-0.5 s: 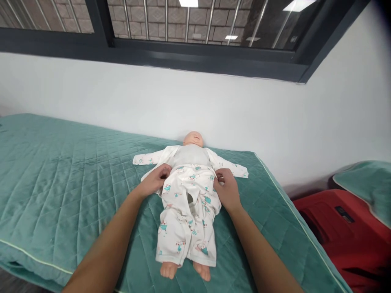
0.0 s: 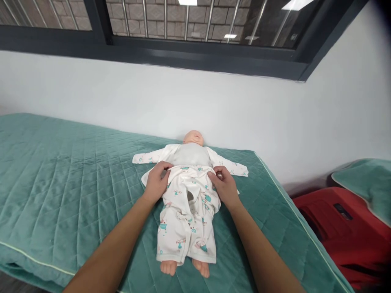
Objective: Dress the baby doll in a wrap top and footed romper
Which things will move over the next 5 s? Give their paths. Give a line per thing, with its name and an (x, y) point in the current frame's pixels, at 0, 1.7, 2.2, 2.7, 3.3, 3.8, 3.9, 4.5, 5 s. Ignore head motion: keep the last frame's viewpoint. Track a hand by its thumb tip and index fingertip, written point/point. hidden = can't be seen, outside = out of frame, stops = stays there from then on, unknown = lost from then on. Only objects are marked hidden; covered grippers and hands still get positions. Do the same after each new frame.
white printed baby pants: (189, 213) (190, 214) (193, 209) (190, 210) (191, 211) (190, 212) (190, 213) (190, 205) (191, 207)
right hand: (210, 172)/(213, 174) (214, 180)/(211, 175) (210, 174)/(210, 167) (212, 176)/(211, 173) (216, 166)/(216, 165) (206, 175)/(207, 170) (206, 176)/(208, 172) (202, 155)/(205, 158) (210, 163)/(211, 163)

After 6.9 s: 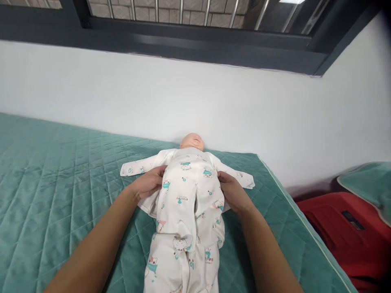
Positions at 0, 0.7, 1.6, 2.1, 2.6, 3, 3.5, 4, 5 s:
white printed baby pants: (188, 223) (186, 222) (185, 223) (185, 223) (185, 223) (187, 223) (186, 220) (188, 213) (185, 222)
right hand: (213, 183)/(212, 180) (206, 182)/(203, 173) (206, 179)/(202, 173) (213, 179)/(206, 172) (213, 177)/(210, 171) (207, 162)/(208, 164) (195, 163)/(203, 170) (196, 152)/(202, 159) (215, 182)/(210, 179)

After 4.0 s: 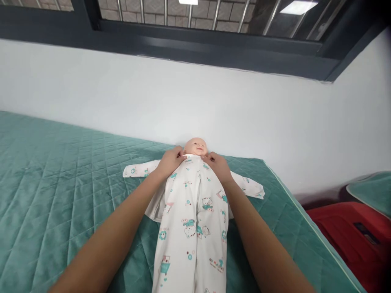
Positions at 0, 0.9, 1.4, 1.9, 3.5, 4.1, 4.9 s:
white printed baby pants: (194, 221) (190, 231) (193, 234) (191, 234) (194, 238) (190, 239) (188, 238)
left hand: (186, 157)/(184, 158) (169, 179)/(175, 169) (179, 181)/(184, 180) (183, 181)/(185, 180) unknown
right hand: (202, 157)/(209, 164) (222, 189)/(216, 186) (220, 188)/(214, 181) (223, 183)/(218, 184) (218, 186)/(209, 183) (214, 190)/(207, 185) (212, 191)/(206, 185)

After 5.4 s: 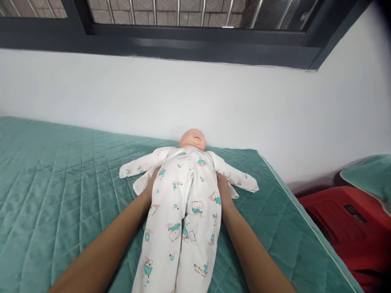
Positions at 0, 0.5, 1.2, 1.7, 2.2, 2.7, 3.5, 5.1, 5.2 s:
white printed baby pants: (183, 218) (184, 218) (186, 212) (187, 226) (191, 249) (191, 248) (189, 246) (194, 221) (198, 218)
right hand: (208, 179)/(202, 176) (207, 177)/(206, 172) (211, 169)/(207, 166) (214, 280)/(211, 258) (211, 290)/(206, 292) outside/(226, 289) outside (209, 208)/(201, 200) (211, 206)/(202, 195)

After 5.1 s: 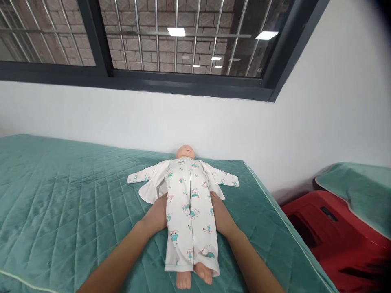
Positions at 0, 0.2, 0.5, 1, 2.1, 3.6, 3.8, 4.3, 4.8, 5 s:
white printed baby pants: (190, 212) (193, 209) (189, 205) (183, 212) (186, 223) stops
white printed long-sleeved baby top: (185, 177) (185, 177) (185, 177) (185, 177) (185, 183) (187, 185) (188, 185) (188, 190) stops
left hand: (178, 209)/(184, 204) (182, 204)/(185, 203) (180, 200)/(182, 198) (168, 208)/(172, 198) (151, 196)/(149, 190) (174, 183)/(178, 179) (179, 174)/(184, 163) (183, 157)/(184, 158) (185, 153)/(186, 156) (186, 155)/(187, 157)
right hand: (202, 205)/(196, 200) (203, 203)/(197, 195) (204, 206)/(197, 201) (212, 216)/(205, 217) (228, 202)/(224, 200) (201, 174)/(201, 178) (199, 156)/(200, 162) (193, 160)/(195, 164) (191, 155)/(190, 157) (190, 154)/(189, 156)

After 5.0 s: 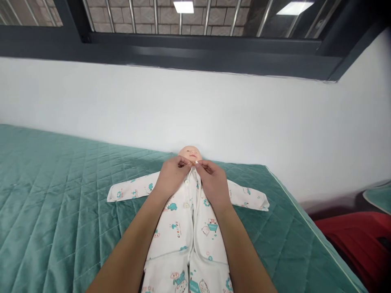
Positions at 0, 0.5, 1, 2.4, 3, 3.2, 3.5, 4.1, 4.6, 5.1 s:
white printed long-sleeved baby top: (190, 212) (189, 210) (189, 213) (186, 213) (187, 214) (187, 213) (186, 212) (186, 213) (187, 217) (185, 220)
left hand: (191, 163)/(192, 166) (190, 169)/(192, 167) (193, 172)/(194, 162) (181, 181)/(184, 182) (194, 187)/(195, 190) (190, 187)/(193, 190) (191, 188)/(189, 189) (189, 192)/(189, 189) (186, 209)/(186, 211) (186, 217)/(187, 218)
right hand: (196, 164)/(194, 164) (190, 170)/(191, 169) (188, 178)/(191, 168) (189, 196)/(197, 192) (198, 190)/(196, 190) (194, 191)/(194, 188) (191, 194)/(192, 189) (189, 203)/(189, 189) (193, 214)/(205, 230) (187, 208)/(198, 223)

